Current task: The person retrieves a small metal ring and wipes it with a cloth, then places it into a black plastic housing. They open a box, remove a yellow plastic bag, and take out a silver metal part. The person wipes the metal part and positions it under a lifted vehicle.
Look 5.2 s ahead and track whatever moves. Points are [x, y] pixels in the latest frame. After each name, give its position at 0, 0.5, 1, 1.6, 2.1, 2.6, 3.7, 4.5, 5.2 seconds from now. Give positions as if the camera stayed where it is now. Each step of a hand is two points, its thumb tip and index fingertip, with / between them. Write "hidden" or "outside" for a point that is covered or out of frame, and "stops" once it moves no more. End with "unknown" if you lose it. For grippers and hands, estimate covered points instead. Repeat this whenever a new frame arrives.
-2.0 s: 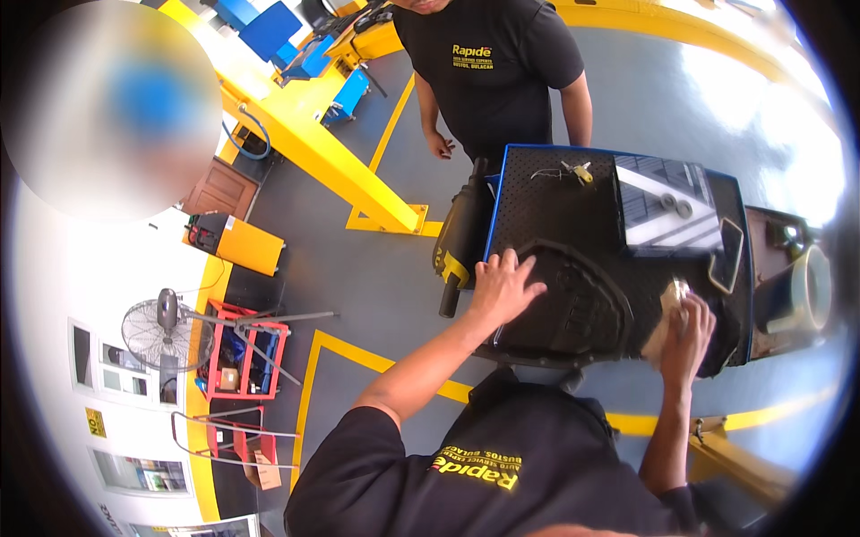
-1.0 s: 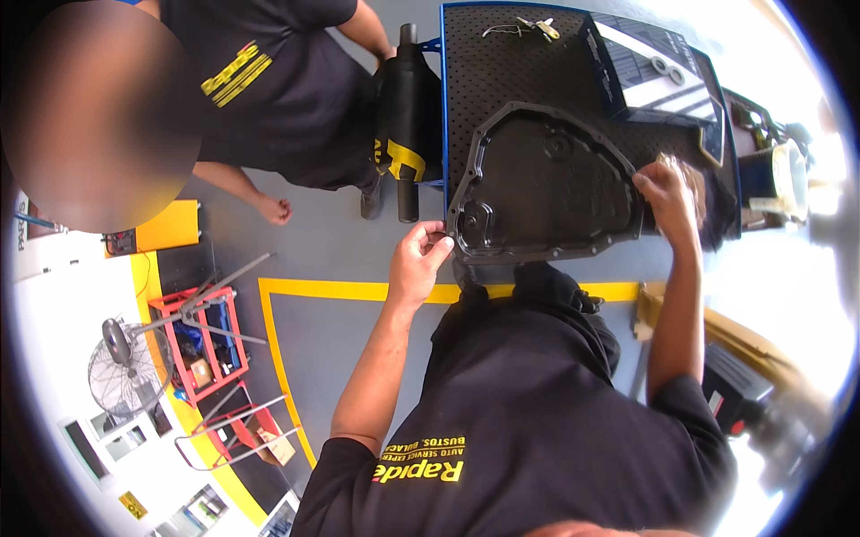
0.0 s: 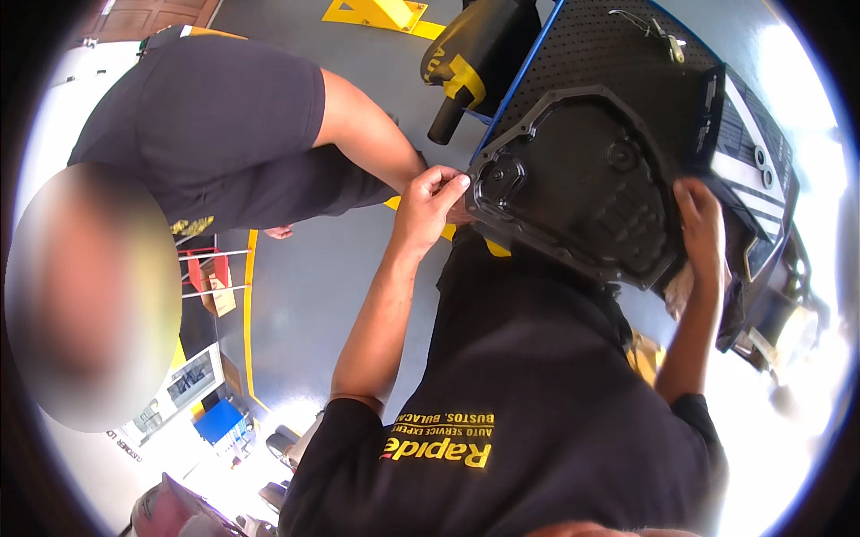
black transmission oil pan: [578, 191] [579, 193] [597, 165] [599, 141] [599, 141] [599, 141] [599, 141] hidden hidden
stained beige cloth: [683, 289] [682, 290] [682, 289] [697, 273] [692, 263] [701, 312] hidden hidden hidden
left hand: [466, 178]/[467, 182] [477, 213]/[476, 208] [495, 149]/[491, 142] [429, 240]/[436, 221] [692, 287]/[697, 284] [707, 325]/[714, 321] [350, 223]/[358, 215] [330, 302]/[336, 302] [258, 309]/[259, 309]
right hand: [679, 185]/[676, 192] [685, 180]/[680, 187] [700, 172]/[692, 163] [709, 255]/[730, 240] [712, 308]/[723, 272] [702, 307]/[723, 306] [554, 73]/[557, 53] [179, 169]/[180, 168] [130, 268]/[132, 267]

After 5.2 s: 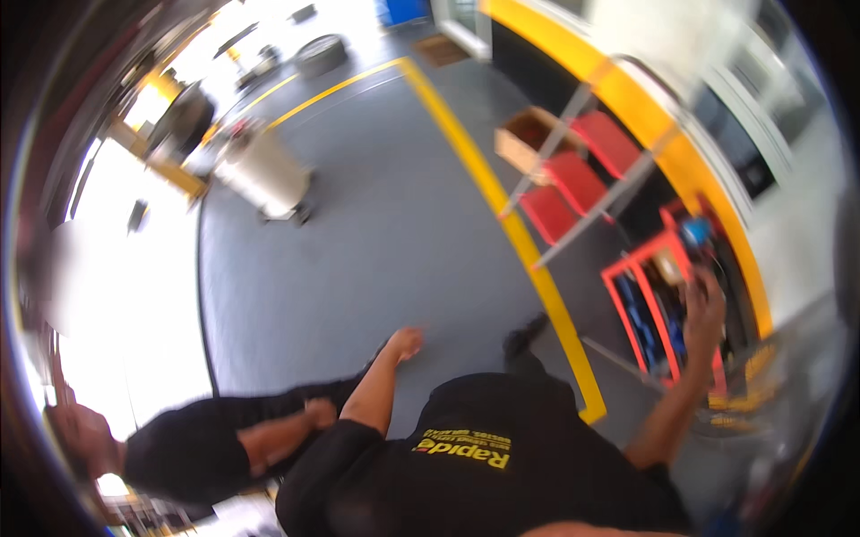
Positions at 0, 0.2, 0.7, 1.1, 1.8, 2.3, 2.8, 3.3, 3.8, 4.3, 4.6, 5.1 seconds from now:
white-framed window sash: [759, 67] [759, 67] [759, 67] [759, 67] [783, 140] [815, 234] [805, 246] [802, 255] [802, 246] [802, 240] [800, 229] [801, 231]
left hand: [422, 345]/[422, 343] [443, 337]/[448, 336] [588, 156]/[587, 156] [662, 90]/[663, 87] [684, 149]/[684, 159] [679, 156]/[680, 164] stops
right hand: [691, 283]/[689, 274] [746, 204]/[743, 203] [754, 131]/[753, 132] [751, 95]/[749, 97] [779, 126]/[783, 122] [808, 182]/[812, 183] [811, 186]/[815, 187] [811, 191]/[813, 192] [810, 183]/[812, 185] stops

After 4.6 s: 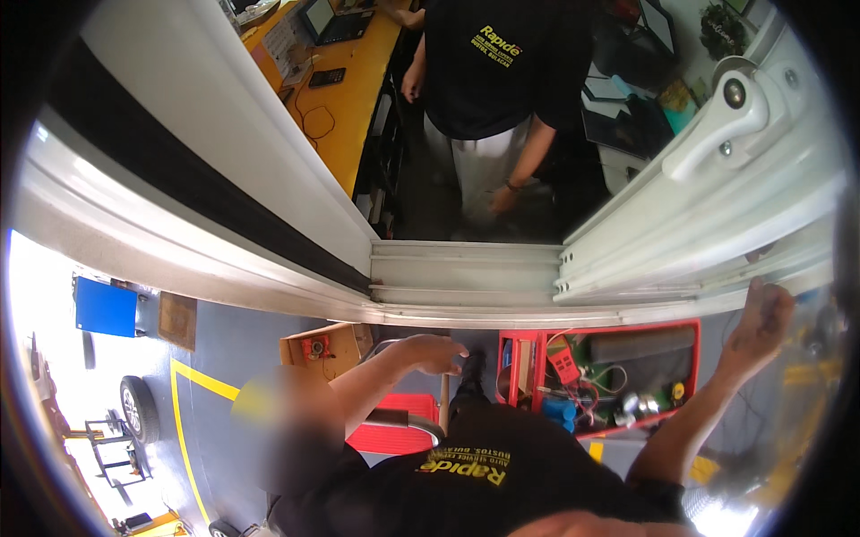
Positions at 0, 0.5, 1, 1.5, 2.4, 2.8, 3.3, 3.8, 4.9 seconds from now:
white-framed window sash: [705, 201] [706, 207] [704, 206] [698, 207] [697, 202] [702, 205] [702, 200] [710, 204] [684, 153]
left hand: [460, 374]/[464, 354] [459, 373]/[464, 353] [459, 375]/[464, 356] [457, 372]/[464, 355] [451, 367]/[465, 355] [447, 365]/[467, 356] [444, 365]/[465, 356] [443, 363]/[468, 353] [513, 287]/[520, 266]
right hand: [758, 280]/[761, 293] [760, 274]/[760, 290] [762, 278]/[762, 288] [760, 287]/[761, 297] [754, 295]/[756, 307] [756, 296]/[757, 309] [754, 293]/[755, 306] [754, 287]/[773, 272] [682, 379]/[698, 354]

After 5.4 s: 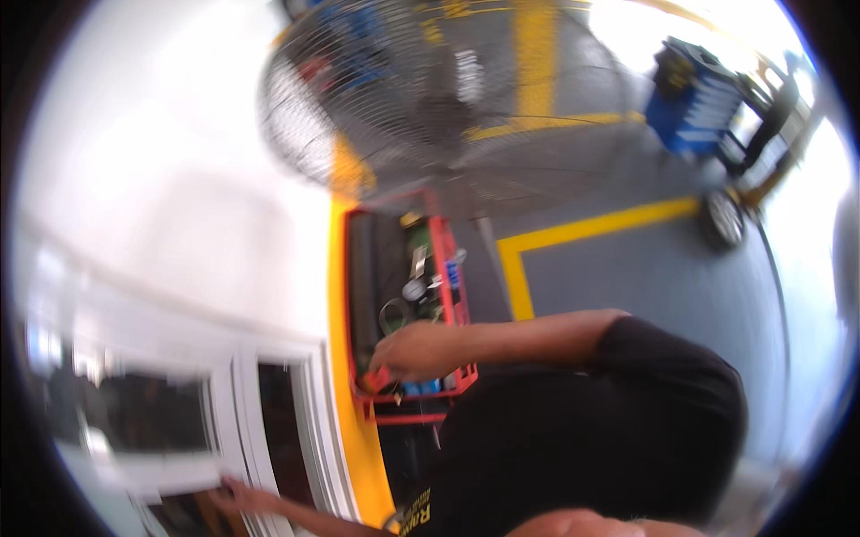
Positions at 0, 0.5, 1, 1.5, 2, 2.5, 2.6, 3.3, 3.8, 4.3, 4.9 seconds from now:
white-framed window sash: [128, 413] [135, 389] [740, 24] stops
left hand: [220, 480]/[207, 488] [218, 473]/[210, 482] [359, 424]/[346, 405] [635, 286]/[630, 280] [688, 199]/[683, 199] [707, 113]/[704, 115] [710, 108]/[707, 110] [709, 58]/[707, 60] [707, 54]/[702, 49] [705, 52]/[701, 49] [721, 53]/[718, 57]
right hand: [396, 378]/[378, 371] [444, 371]/[430, 363] [472, 376]/[458, 368] [669, 289]/[660, 274] [732, 204]/[726, 198] [751, 151]/[749, 149] [754, 147]/[752, 145] [742, 80]/[740, 79] [711, 55]/[710, 50] [713, 52]/[711, 51] [728, 76]/[725, 69]

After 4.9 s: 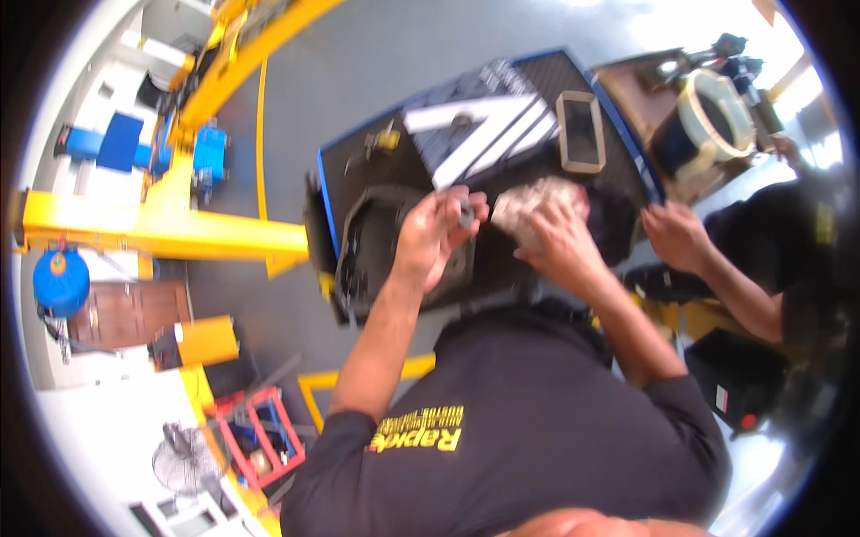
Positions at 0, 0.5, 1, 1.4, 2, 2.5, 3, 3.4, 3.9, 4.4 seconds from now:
stained beige cloth: [537, 211] [539, 208] [563, 222] [459, 257] [407, 294] [402, 323] [393, 303] [435, 271] [457, 260] [487, 285]
small metal ring: [465, 213] [400, 264] [456, 254] hidden hidden hidden hidden [395, 266] hidden hidden
left hand: [454, 205]/[467, 194] [390, 256]/[407, 241] [453, 253]/[470, 231] [452, 250]/[484, 248] [404, 293]/[412, 281] [399, 302]/[412, 283] [398, 296]/[407, 267] [402, 261]/[405, 255] [436, 262]/[441, 257] [469, 285]/[471, 279]
right hand: [526, 245]/[525, 209] [541, 214]/[546, 206] [610, 208]/[597, 191] [474, 276]/[471, 253] [400, 301]/[417, 295] [399, 318]/[415, 322] [388, 306]/[404, 294] [441, 264]/[447, 241] [452, 257]/[452, 249] [485, 287]/[484, 270]

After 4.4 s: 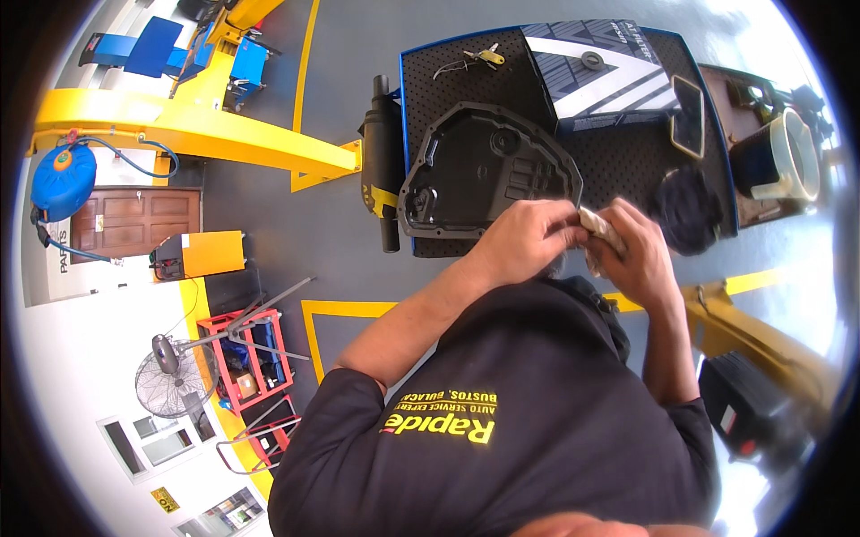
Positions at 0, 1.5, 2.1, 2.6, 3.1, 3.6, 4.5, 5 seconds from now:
stained beige cloth: [599, 235] [573, 202] [554, 165] [581, 170] [577, 179] [581, 184] [578, 201] [560, 286]
small metal ring: hidden hidden hidden [556, 177] [557, 180] hidden hidden [566, 233]
left hand: [581, 229]/[580, 224] [562, 178]/[557, 202] [538, 161]/[534, 173] [560, 175]/[561, 156] [554, 195]/[566, 169] [568, 194]/[570, 180] [567, 221]/[568, 194] [565, 269]/[571, 214]
right hand: [597, 236]/[600, 217] [572, 202]/[574, 177] [551, 186]/[571, 170] [567, 184]/[594, 174] [567, 188]/[588, 178] [574, 192]/[600, 190] [564, 206]/[586, 204] [556, 230]/[545, 220]

